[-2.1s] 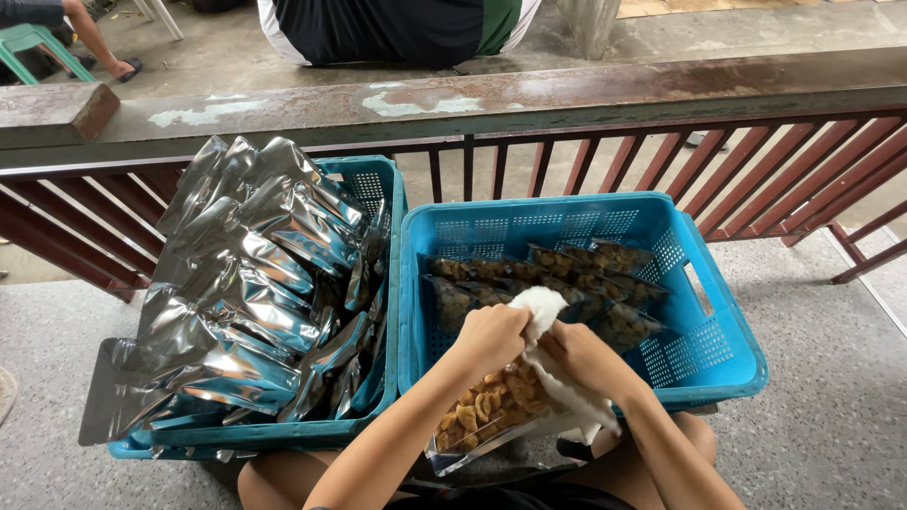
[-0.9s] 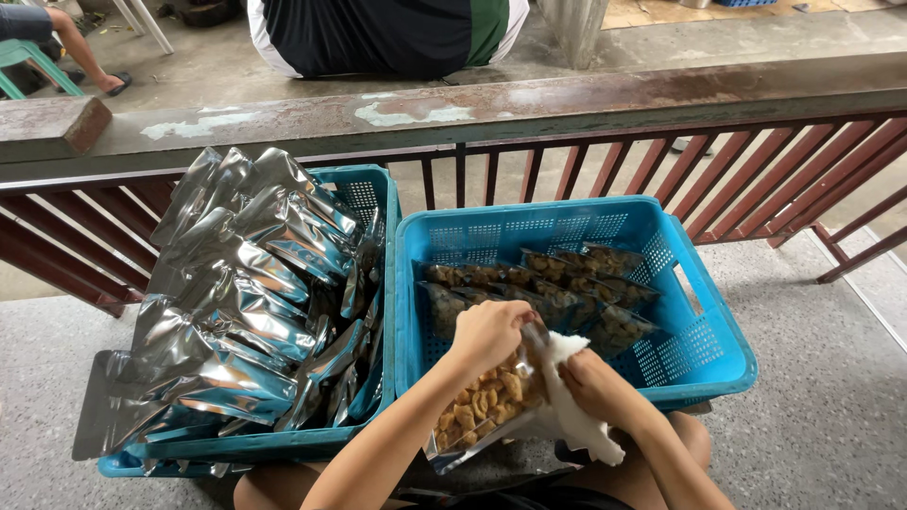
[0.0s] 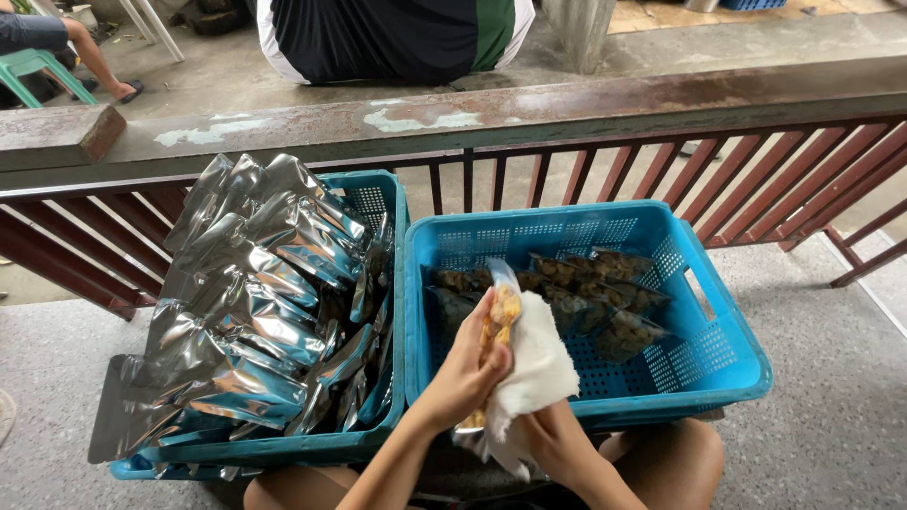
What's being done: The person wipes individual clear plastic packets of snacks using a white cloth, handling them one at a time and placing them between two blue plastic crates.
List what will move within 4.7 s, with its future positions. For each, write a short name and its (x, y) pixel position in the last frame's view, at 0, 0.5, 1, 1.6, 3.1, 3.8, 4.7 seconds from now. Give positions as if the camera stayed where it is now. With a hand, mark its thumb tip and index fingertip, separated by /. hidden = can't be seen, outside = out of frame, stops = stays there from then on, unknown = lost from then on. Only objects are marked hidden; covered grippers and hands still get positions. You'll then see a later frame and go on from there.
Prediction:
white cloth: (533, 371) (526, 352) (505, 334) (511, 368) (493, 365) (506, 404) (529, 415)
clear foil-backed snack packet: (495, 340) (489, 341) (465, 309) (458, 300) (454, 306) (436, 317) (572, 299)
left hand: (518, 356)/(492, 299) (484, 378)/(491, 318) (455, 353)/(476, 305) (449, 322)/(436, 287) (401, 345)/(432, 300) (389, 330)/(410, 294) (584, 305)/(590, 262)
right hand: (517, 391)/(513, 361) (515, 311)/(500, 301) (477, 346)/(498, 295) (477, 376)/(500, 341) (457, 383)/(465, 324) (479, 420)/(506, 374) (608, 309)/(572, 263)

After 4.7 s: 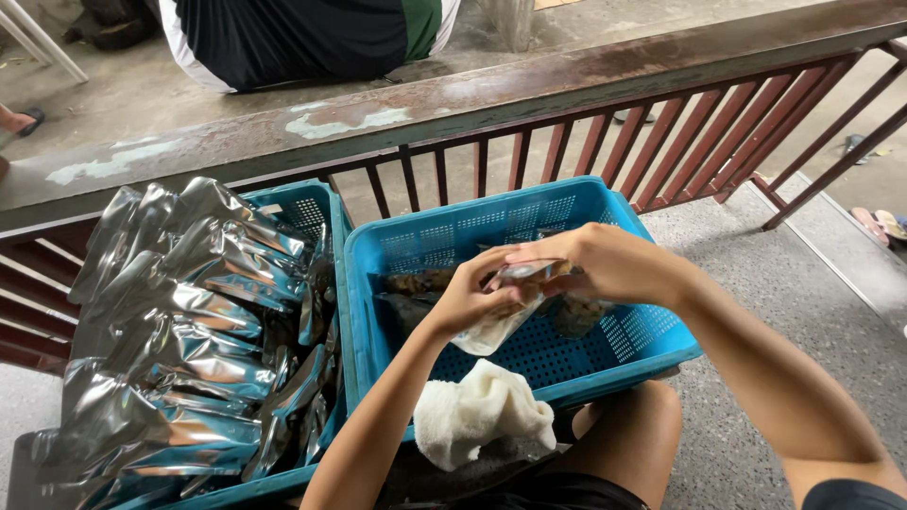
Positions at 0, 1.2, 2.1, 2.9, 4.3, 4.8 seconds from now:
white cloth: (482, 414) (482, 414) (482, 402) (510, 375) (502, 375) (506, 368)
clear foil-backed snack packet: (507, 300) (558, 313) (544, 320) hidden hidden hidden
clear foil-backed snack packet: hidden hidden (202, 284) (371, 347) (437, 411) (442, 413)
left hand: (523, 302)/(527, 256) (546, 319)/(541, 316) (252, 276)/(231, 285) (393, 373)/(396, 369) (469, 334)/(460, 313) (456, 329)/(464, 329)
right hand: (545, 305)/(504, 263) (569, 313)/(570, 290) (524, 331)/(503, 350) (507, 340)/(491, 354) (481, 366)/(480, 320) (483, 340)/(479, 292)

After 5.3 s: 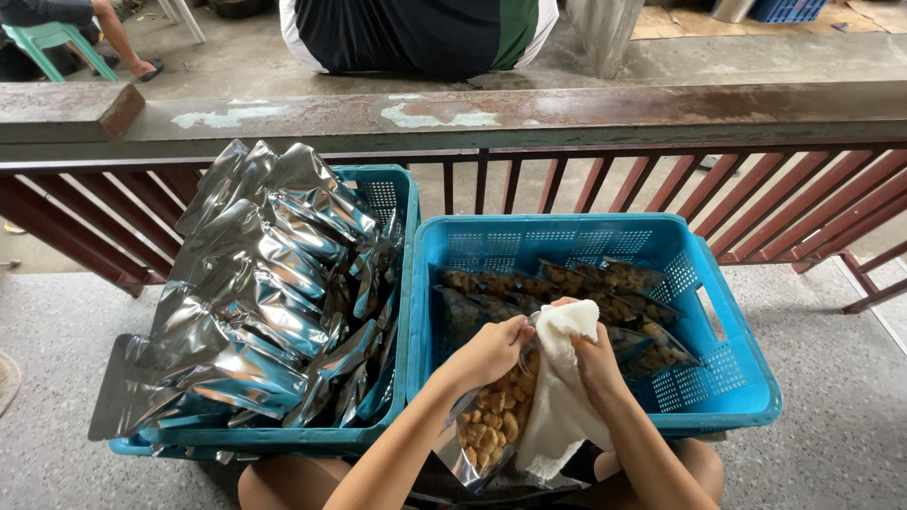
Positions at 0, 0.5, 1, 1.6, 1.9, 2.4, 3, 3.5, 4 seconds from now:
white cloth: (563, 382) (570, 378) (560, 388) (567, 386) (561, 387) (561, 388) (556, 398) (547, 389) (552, 403)
clear foil-backed snack packet: (492, 408) (492, 403) (488, 410) (493, 408) (491, 407) (485, 408) (479, 410) (477, 421) (470, 391)
left hand: (528, 332)/(534, 329) (519, 327)/(523, 324) (521, 316)/(525, 321) (518, 314)/(521, 319) (518, 310)/(519, 314) (513, 314)/(513, 319) (505, 334)/(523, 314) (500, 327)/(505, 321) (476, 301)/(478, 297)
right hand: (563, 331)/(553, 304) (575, 326)/(564, 290) (542, 361)/(539, 332) (553, 365)/(554, 344) (545, 355)/(544, 327) (550, 368)/(554, 338) (559, 344)/(532, 308) (531, 355)/(524, 328) (535, 347)/(528, 332)

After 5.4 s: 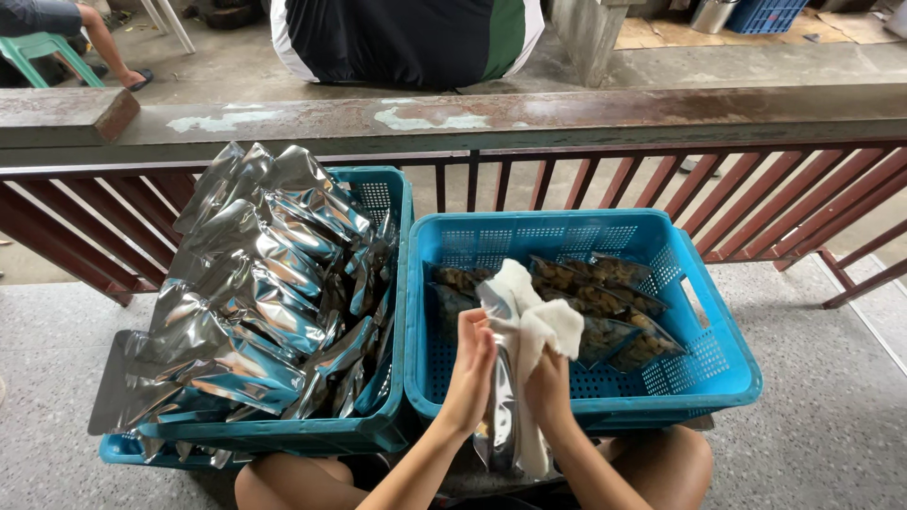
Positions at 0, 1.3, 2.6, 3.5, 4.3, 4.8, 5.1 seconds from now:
white cloth: (539, 347) (514, 374) (545, 358) (517, 401) (495, 381) (483, 397) (476, 404)
clear foil-backed snack packet: (499, 375) (468, 309) (496, 328) (497, 317) (476, 303) (470, 298) (464, 303)
left hand: (492, 333)/(501, 312) (451, 340)/(455, 295) (496, 354)/(489, 304) (438, 295)/(439, 271) (454, 349)/(489, 327) (439, 320)/(452, 305) (426, 319)/(432, 302)
right hand: (529, 344)/(514, 331) (484, 379)/(503, 339) (534, 345)/(524, 327) (502, 412)/(524, 362) (491, 336)/(501, 273) (464, 366)/(521, 306) (461, 380)/(517, 311)

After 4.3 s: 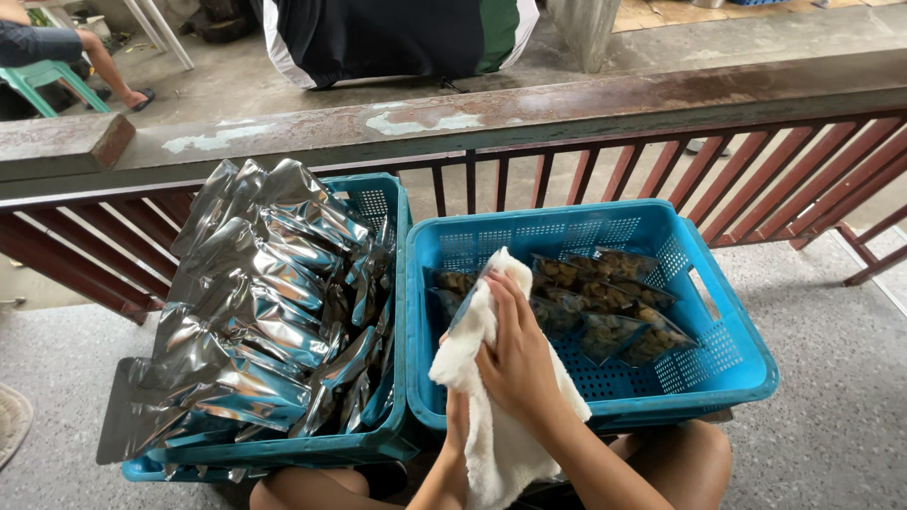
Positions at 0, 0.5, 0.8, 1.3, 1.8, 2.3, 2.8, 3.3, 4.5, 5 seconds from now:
white cloth: (493, 390) (483, 406) (476, 413) (502, 437) (520, 425) (520, 425) (520, 425) (520, 425) (528, 362) (531, 368)
clear foil-backed snack packet: (471, 312) (465, 306) (460, 311) (413, 315) (553, 290) (569, 344) (576, 327) (562, 327) hidden hidden
clear foil-backed snack packet: (308, 200) (308, 200) (308, 200) (308, 200) (308, 200) (308, 200) (308, 200) (308, 200) (303, 204) (322, 234)
left hand: (450, 359)/(487, 334) (435, 330)/(449, 313) (422, 329)/(429, 310) (353, 302)/(385, 275) (553, 292)/(533, 241) (544, 337)/(556, 329) (554, 338)/(571, 314) (531, 305)/(544, 279) (294, 211)/(292, 220) (309, 224)/(309, 242)
right hand: (486, 345)/(493, 281) (461, 377)/(516, 313) (459, 391)/(512, 317) (490, 447)/(493, 412) (589, 276)/(583, 245) (596, 340)/(599, 333) (598, 333)/(600, 335) (574, 322)/(584, 317) (568, 327)/(548, 322) (570, 342)/(541, 326)

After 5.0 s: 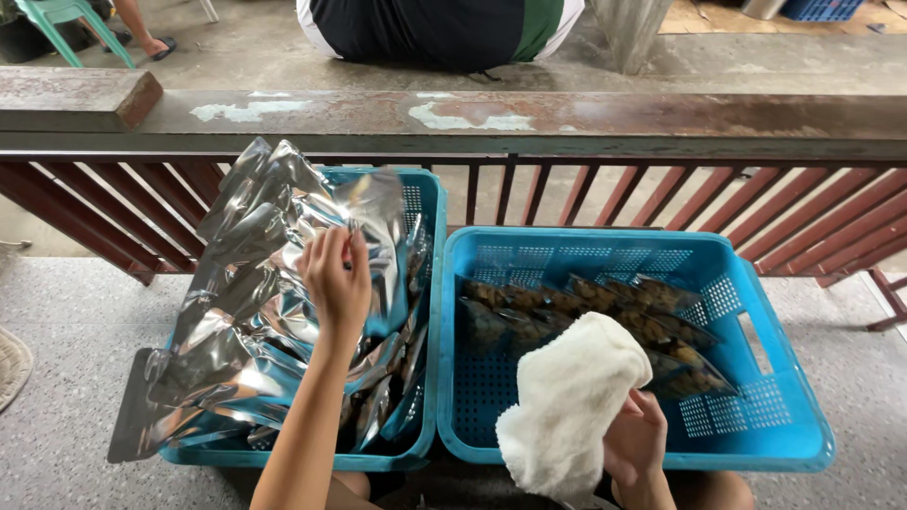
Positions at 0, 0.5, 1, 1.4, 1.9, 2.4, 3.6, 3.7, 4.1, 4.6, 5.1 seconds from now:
white cloth: (572, 404) (609, 430) (622, 438) (629, 446) (644, 453) (657, 482) (618, 438) (607, 431) (627, 406) (645, 461) (596, 447)
clear foil-backed snack packet: (374, 248) (479, 409) (546, 450) (566, 427) (557, 410) (545, 409) (548, 399) (549, 406) (548, 410) (550, 402) (532, 419)
left hand: (359, 234)/(356, 253) (461, 349)/(466, 353) (552, 423)/(551, 364) (573, 448)/(572, 387) (565, 432)/(573, 377) (552, 422)/(559, 373) (551, 424)/(556, 370) (553, 425)/(562, 373) (555, 431)/(563, 378) (553, 429)/(561, 377) (585, 447)/(583, 403)
right hand: (627, 389)/(594, 366) (621, 414)/(606, 388) (610, 408)/(607, 385) (607, 428)/(608, 402) (616, 478)/(623, 455) (686, 471)/(713, 466) (659, 423)/(671, 390) (663, 426)/(671, 392) (640, 407)/(652, 361) (711, 425)/(670, 404) (610, 405)/(587, 391)

